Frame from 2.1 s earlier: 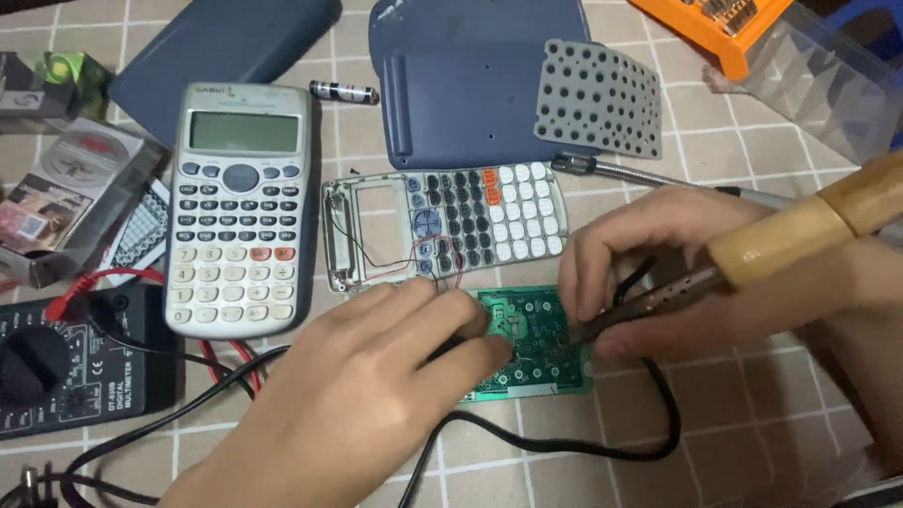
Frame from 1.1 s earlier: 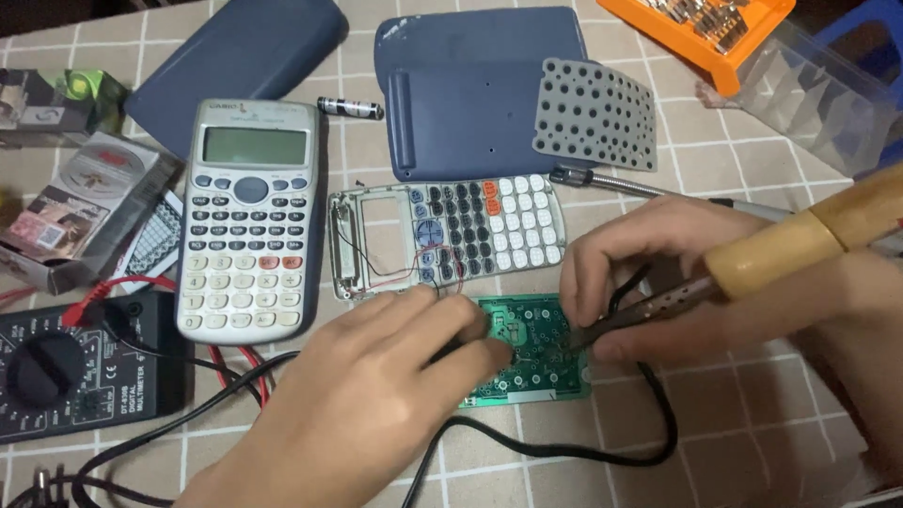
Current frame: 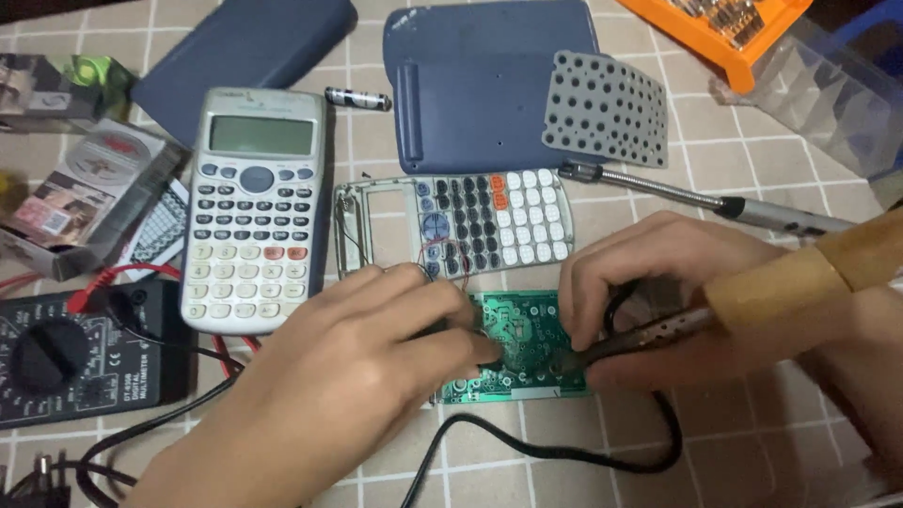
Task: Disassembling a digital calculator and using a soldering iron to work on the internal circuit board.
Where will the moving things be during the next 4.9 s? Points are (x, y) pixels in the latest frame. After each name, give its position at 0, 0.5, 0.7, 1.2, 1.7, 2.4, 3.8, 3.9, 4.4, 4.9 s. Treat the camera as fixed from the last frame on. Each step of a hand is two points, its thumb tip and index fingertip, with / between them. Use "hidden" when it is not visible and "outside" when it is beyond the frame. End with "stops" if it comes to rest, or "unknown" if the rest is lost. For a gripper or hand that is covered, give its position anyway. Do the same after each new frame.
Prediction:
wooden-handled soldering iron: (734, 301) (729, 304) (728, 305) (736, 309) (721, 325) (719, 328) (724, 329) (724, 329) (719, 337) (716, 328)
left hand: (461, 379)/(494, 353) (459, 379)/(494, 365) (462, 383)/(495, 364) (444, 381)/(482, 362) (447, 376)/(482, 366) (455, 373)/(481, 366) (439, 368)/(475, 351) (438, 365)/(473, 353) (441, 368)/(472, 358) (443, 369)/(473, 361)
right hand: (590, 387)/(589, 359) (590, 390)/(585, 362) (590, 390)/(586, 361) (584, 395)/(581, 365) (578, 401)/(572, 373) (578, 405)/(569, 375) (577, 399)/(573, 370) (577, 401)/(571, 368) (585, 400)/(562, 376) (580, 397)/(561, 371)

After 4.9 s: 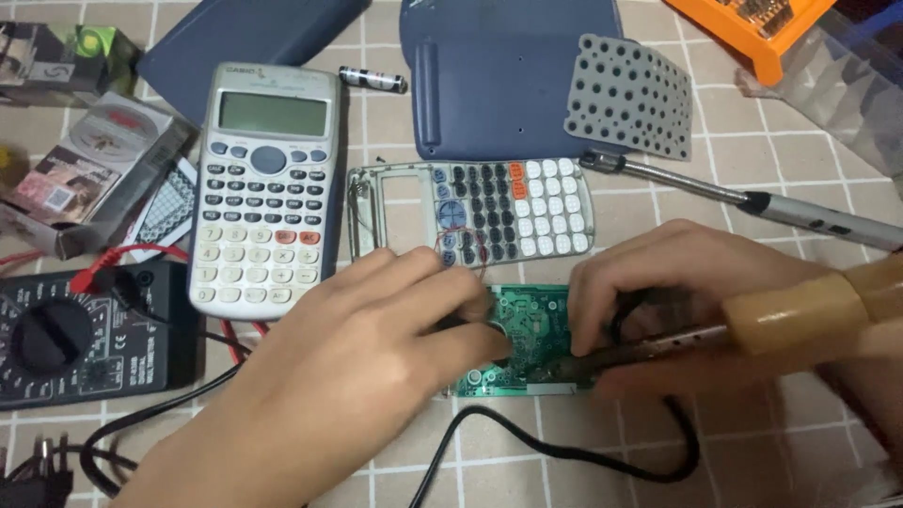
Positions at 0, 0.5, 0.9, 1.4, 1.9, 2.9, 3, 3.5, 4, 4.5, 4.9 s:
wooden-handled soldering iron: (751, 323) (754, 323) (763, 326) (764, 332) (766, 329) (774, 328) (769, 329) (772, 333) (769, 335) (781, 333) (784, 333)
right hand: (603, 390)/(582, 364) (604, 388)/(583, 361) (601, 384)/(587, 355) (611, 385)/(585, 357) (644, 342)/(584, 354) (663, 356)/(589, 357) (635, 360)/(588, 357) (666, 355)/(591, 359) (628, 374)/(588, 361) (673, 344)/(594, 357) (693, 340)/(595, 358)

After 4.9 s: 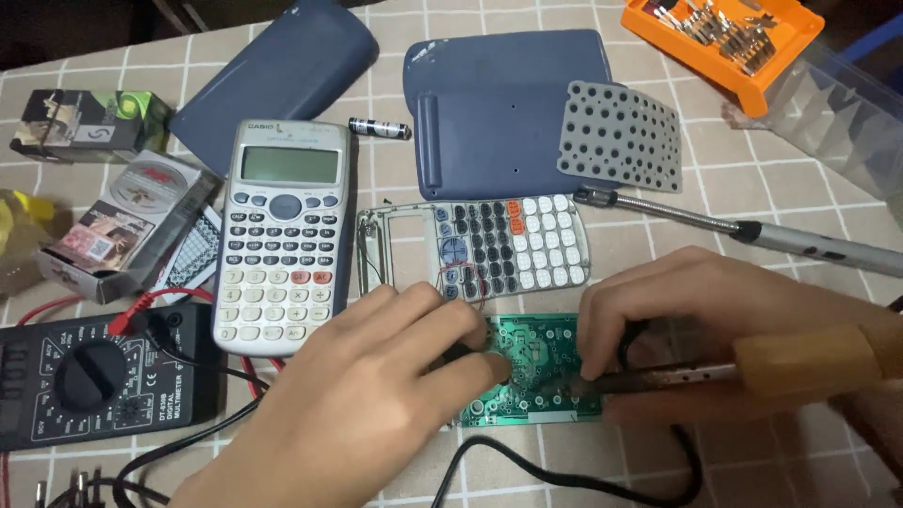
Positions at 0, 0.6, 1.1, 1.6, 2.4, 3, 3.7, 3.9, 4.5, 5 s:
wooden-handled soldering iron: (761, 365) (756, 365) (754, 367) (755, 369) (758, 364) (760, 359) (757, 348) (753, 349) (769, 344) (755, 337)
black multimeter probe: (453, 353) (454, 352) (459, 357) (457, 355) (456, 348) (449, 343) (447, 335) stops
left hand: (473, 379)/(495, 366) (477, 375)/(493, 365) (487, 381)/(493, 368) (493, 388)/(494, 369) (478, 369)/(495, 356) (472, 374)/(496, 350) (469, 361)/(495, 342) (468, 358)/(497, 341) (470, 356)/(496, 337) (475, 356)/(500, 340)
right hand: (669, 376)/(591, 388) (616, 387)/(588, 391) (628, 366)/(588, 390) (617, 361)/(590, 386) (614, 383)/(586, 378) (607, 387)/(592, 369) (598, 391)/(587, 362) (597, 389)/(584, 362) (607, 381)/(591, 354) (607, 377)/(589, 351)

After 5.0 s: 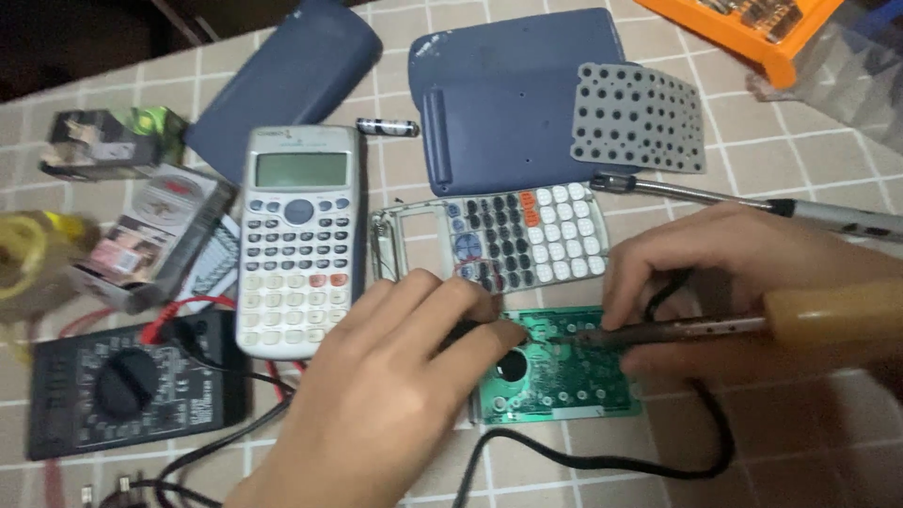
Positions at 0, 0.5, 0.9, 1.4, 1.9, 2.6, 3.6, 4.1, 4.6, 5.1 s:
wooden-handled soldering iron: (789, 320) (779, 330) (777, 326) (769, 344) (757, 355) (757, 363) (753, 348) (790, 330) (770, 339) (769, 350)
black multimeter probe: (460, 332) (431, 313) (431, 311) (432, 307) (436, 309) (435, 309) (431, 305) (440, 313) stops
left hand: (491, 351)/(516, 333) (469, 334)/(488, 308) (466, 333)/(479, 316) (445, 335)/(468, 316) (465, 336)/(474, 319) (466, 337)/(480, 316) (464, 333)/(482, 300) (471, 337)/(491, 310) stops
right hand: (630, 366)/(610, 341) (611, 372)/(592, 337) (610, 362)/(589, 323) (601, 375)/(579, 338) (595, 382)/(571, 343) (597, 386)/(571, 348) (592, 372)/(576, 335) (612, 357)/(593, 317) (602, 369)/(582, 334) (600, 375)/(581, 340)

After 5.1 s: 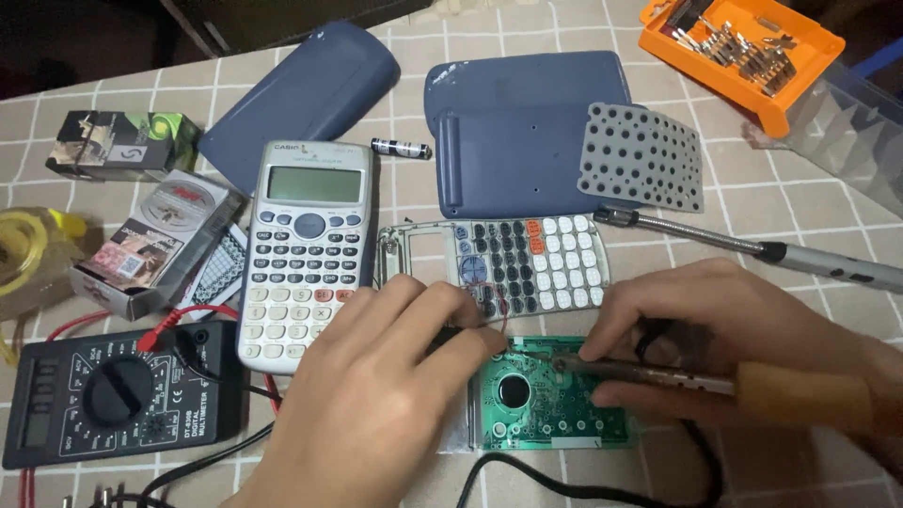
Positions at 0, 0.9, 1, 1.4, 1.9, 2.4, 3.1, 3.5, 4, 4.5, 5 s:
wooden-handled soldering iron: (762, 391) (766, 385) (765, 382) (766, 388) (801, 335) (775, 338) (784, 248) (787, 254) (826, 327) (806, 360) (812, 363)
black multimeter probe: (444, 336) (446, 336) (447, 335) (448, 336) (451, 337) (455, 335) (458, 342) (450, 339) (464, 349) (493, 425) (504, 450)
left hand: (469, 360)/(491, 336) (470, 363)/(495, 338) (470, 362)/(495, 339) (472, 363)/(496, 336) (482, 365)/(508, 333) (480, 371)/(513, 325) (487, 372)/(513, 338) (479, 375)/(522, 312) (508, 364)/(518, 321) (484, 392)/(535, 383) (499, 384)/(535, 402)
right hand: (596, 406)/(579, 370) (600, 396)/(589, 361) (599, 399)/(588, 362) (600, 399)/(586, 364) (618, 374)/(612, 342) (602, 367)/(605, 341) (620, 303)/(646, 321) (620, 307)/(643, 320) (629, 360)/(624, 321) (623, 415)/(605, 365) (625, 414)/(611, 375)

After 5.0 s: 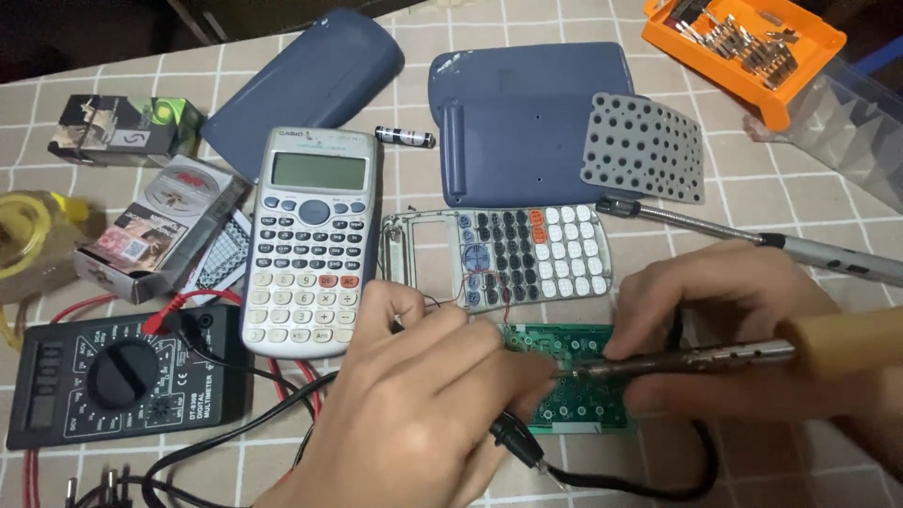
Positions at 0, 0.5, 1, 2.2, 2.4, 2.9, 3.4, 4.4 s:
wooden-handled soldering iron: (810, 346) (817, 324) (803, 280) (762, 325) (761, 329) (760, 333) (771, 335) (760, 350)
black multimeter probe: (508, 429) (509, 402) (508, 338) (450, 318) stops
left hand: (504, 364)/(539, 383) (521, 382)/(531, 365) (526, 361)/(511, 327) (473, 342)/(495, 312) stops
right hand: (626, 398)/(612, 359) (635, 386)/(629, 350) (615, 339)/(629, 323) (594, 355)/(596, 332) (595, 357)/(597, 335) (594, 361)/(594, 340) (599, 358)/(596, 332) (597, 373)/(588, 340)

